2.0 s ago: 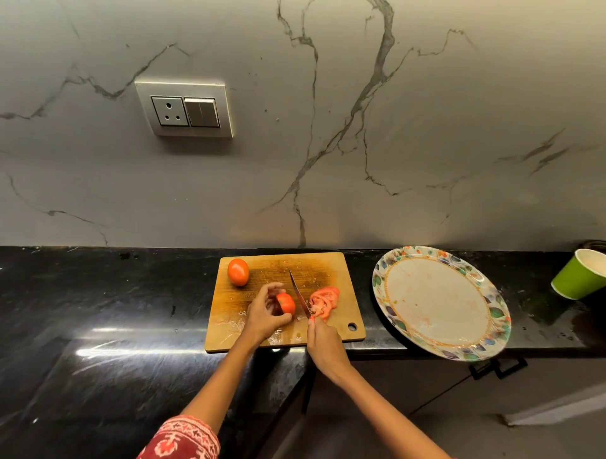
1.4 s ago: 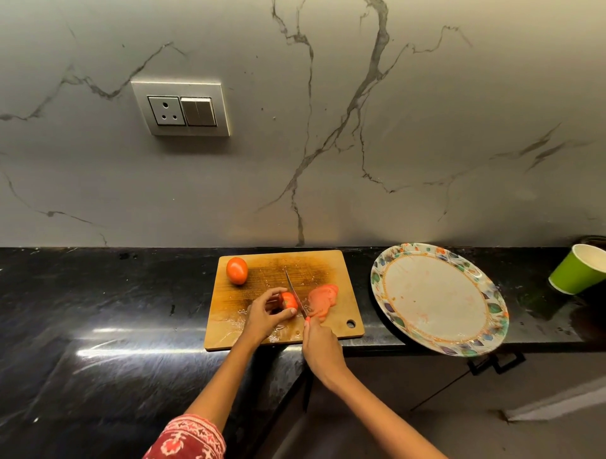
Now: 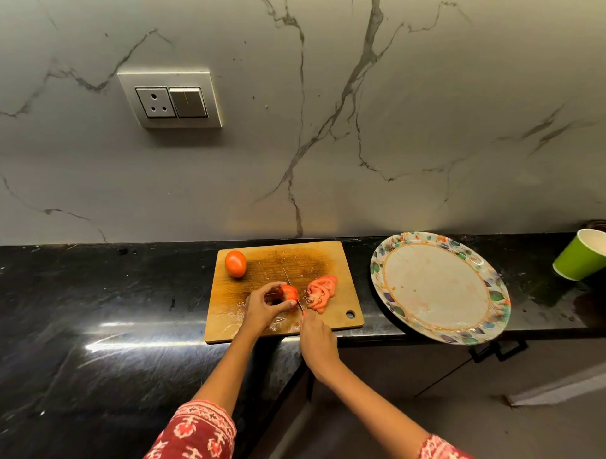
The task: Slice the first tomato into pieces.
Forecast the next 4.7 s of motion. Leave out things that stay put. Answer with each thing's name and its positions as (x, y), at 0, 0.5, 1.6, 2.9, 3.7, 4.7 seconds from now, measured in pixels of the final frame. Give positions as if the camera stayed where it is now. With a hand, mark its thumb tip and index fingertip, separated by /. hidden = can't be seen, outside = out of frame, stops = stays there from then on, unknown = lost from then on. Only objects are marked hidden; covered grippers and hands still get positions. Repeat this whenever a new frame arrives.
small knife with red handle: (295, 298) (304, 316) (294, 291) (291, 296) (293, 293) (287, 286)
right hand: (306, 316)/(307, 310) (311, 349)/(316, 341) (302, 308)/(303, 301) (301, 313)/(302, 311) (302, 310)/(305, 314) (297, 300)/(298, 304)

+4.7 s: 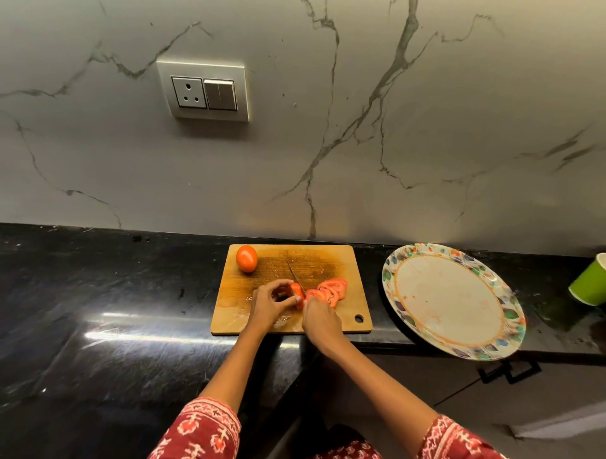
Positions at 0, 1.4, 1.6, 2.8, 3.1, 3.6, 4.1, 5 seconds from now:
small knife with red handle: (298, 284) (306, 311) (305, 306) (305, 302) (301, 283) stops
partly sliced tomato: (294, 292) (291, 289) (291, 292) (281, 289) (289, 286) (295, 284) stops
left hand: (300, 302)/(295, 284) (292, 294)/(291, 281) (298, 301)/(294, 283) (286, 297)/(276, 277) (295, 300)/(289, 275) (301, 294)/(288, 273) (301, 296)/(295, 276) (298, 295)/(293, 274)
right hand: (308, 298)/(308, 303) (305, 370)/(317, 354) (314, 321)/(317, 320) (317, 321)/(317, 321) (310, 298)/(307, 314) (314, 300)/(313, 311) (314, 301)/(316, 307) (312, 300)/(314, 303)

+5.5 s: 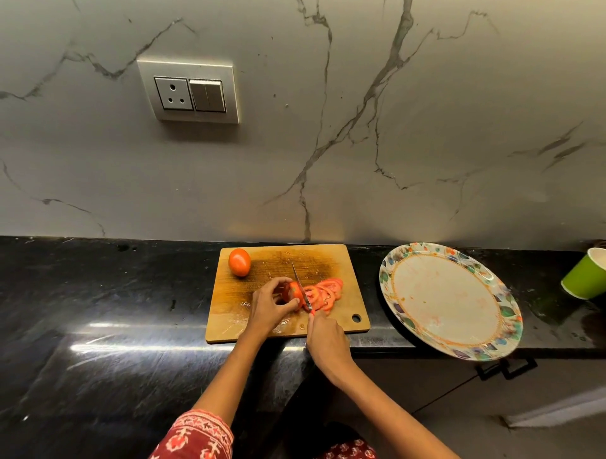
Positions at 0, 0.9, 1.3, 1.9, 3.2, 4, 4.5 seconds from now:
small knife with red handle: (302, 292) (299, 291) (296, 290) (292, 294) (302, 320) (301, 303) (303, 314)
partly sliced tomato: (294, 292) (292, 294) (291, 293) (291, 290) (286, 290) (279, 296) (280, 299)
left hand: (298, 302)/(292, 281) (294, 305)/(292, 284) (292, 304)/(290, 282) (292, 302)/(288, 280) (292, 302)/(283, 281) (287, 304)/(274, 289) (287, 310)/(274, 292)
right hand: (312, 310)/(315, 316) (307, 309)/(310, 316) (304, 308)/(307, 315) (300, 305)/(303, 310) (312, 334)/(317, 333) (312, 317)/(316, 319) (312, 328)/(315, 332)

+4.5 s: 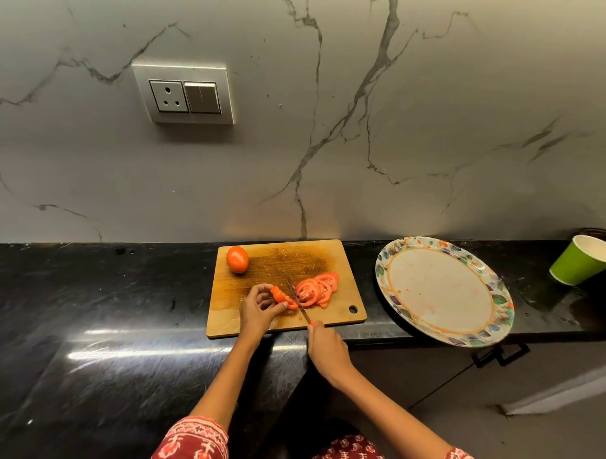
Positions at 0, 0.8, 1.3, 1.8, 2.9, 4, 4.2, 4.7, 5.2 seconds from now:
small knife with red handle: (302, 309) (300, 316) (307, 279) (322, 272) (309, 275) (314, 274) (317, 273) (295, 279) (304, 278)
partly sliced tomato: (279, 295) (278, 289) (285, 292) (291, 296) (285, 291) (284, 292) (284, 292) (286, 287) (294, 297)
left hand: (286, 306)/(273, 289) (289, 300)/(274, 282) (293, 309)/(286, 282) (288, 314)/(296, 278) (297, 306)/(282, 278) (298, 300)/(271, 282) (291, 305)/(281, 282) (293, 301)/(290, 271) (301, 309)/(284, 276)
right hand: (312, 322)/(315, 326) (305, 373)/(315, 357) (312, 299)/(312, 316) (327, 293)/(325, 308) (315, 296)/(312, 312) (316, 294)/(312, 304) (319, 295)/(314, 303) (299, 303)/(296, 311) (306, 299)/(302, 305)

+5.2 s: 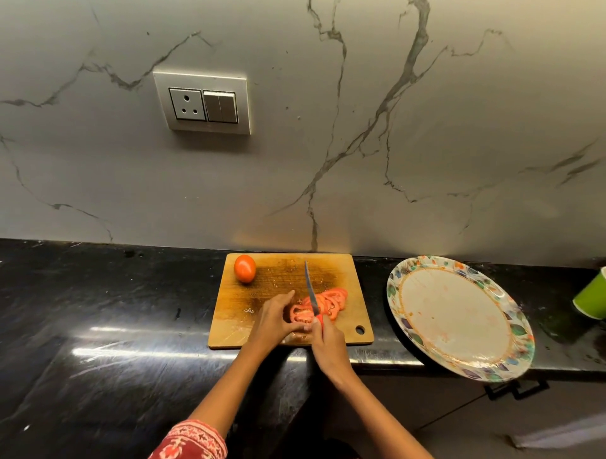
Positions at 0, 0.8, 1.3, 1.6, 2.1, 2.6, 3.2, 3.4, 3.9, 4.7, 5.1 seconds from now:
small knife with red handle: (312, 295) (297, 302) (299, 300) (297, 300) (296, 305) (294, 301) (293, 299) (291, 300) (291, 310) (285, 304) (280, 300)
partly sliced tomato: (301, 313) (290, 304) (289, 302) (289, 302) (286, 303) (288, 306) (290, 308) (287, 305) (284, 300) (279, 304) (276, 300)
left hand: (308, 327)/(292, 290) (297, 318)/(290, 294) (297, 317)/(289, 293) (294, 313)/(288, 288) (291, 313)/(286, 293) (293, 318)/(290, 297) (295, 321)/(290, 300) (290, 317)/(286, 298) (287, 310)/(284, 294) (276, 322)/(274, 307) (277, 316)/(273, 305)
right hand: (314, 318)/(309, 323) (303, 327)/(300, 333) (304, 325)/(302, 331) (303, 325)/(302, 331) (301, 328)/(302, 334) (300, 324)/(300, 329) (298, 317)/(299, 324) (297, 323)/(299, 327) (297, 328)/(296, 334) (287, 319)/(286, 330) (284, 314)/(284, 324)

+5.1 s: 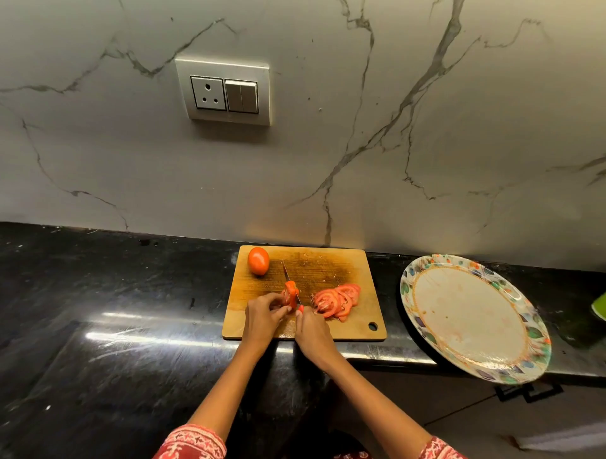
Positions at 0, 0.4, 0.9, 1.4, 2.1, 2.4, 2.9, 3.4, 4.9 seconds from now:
small knife with red handle: (294, 293) (292, 294) (291, 298) (293, 304) (294, 307) (295, 310) (290, 308) (293, 311) (287, 311)
left hand: (290, 309)/(287, 298) (291, 300)/(287, 284) (289, 300)/(283, 285) (288, 299)/(285, 286) (285, 300)/(280, 286) (280, 295)/(273, 284) (278, 296)/(269, 286) (278, 304)/(278, 301) (278, 289)/(272, 294)
right hand: (298, 308)/(297, 317) (297, 310)/(299, 315) (299, 317)/(301, 319) (302, 320)/(303, 322) (301, 320)/(302, 322) (303, 326)/(303, 328) (296, 321)/(293, 336) (298, 321)/(296, 334) (292, 323)/(289, 340)

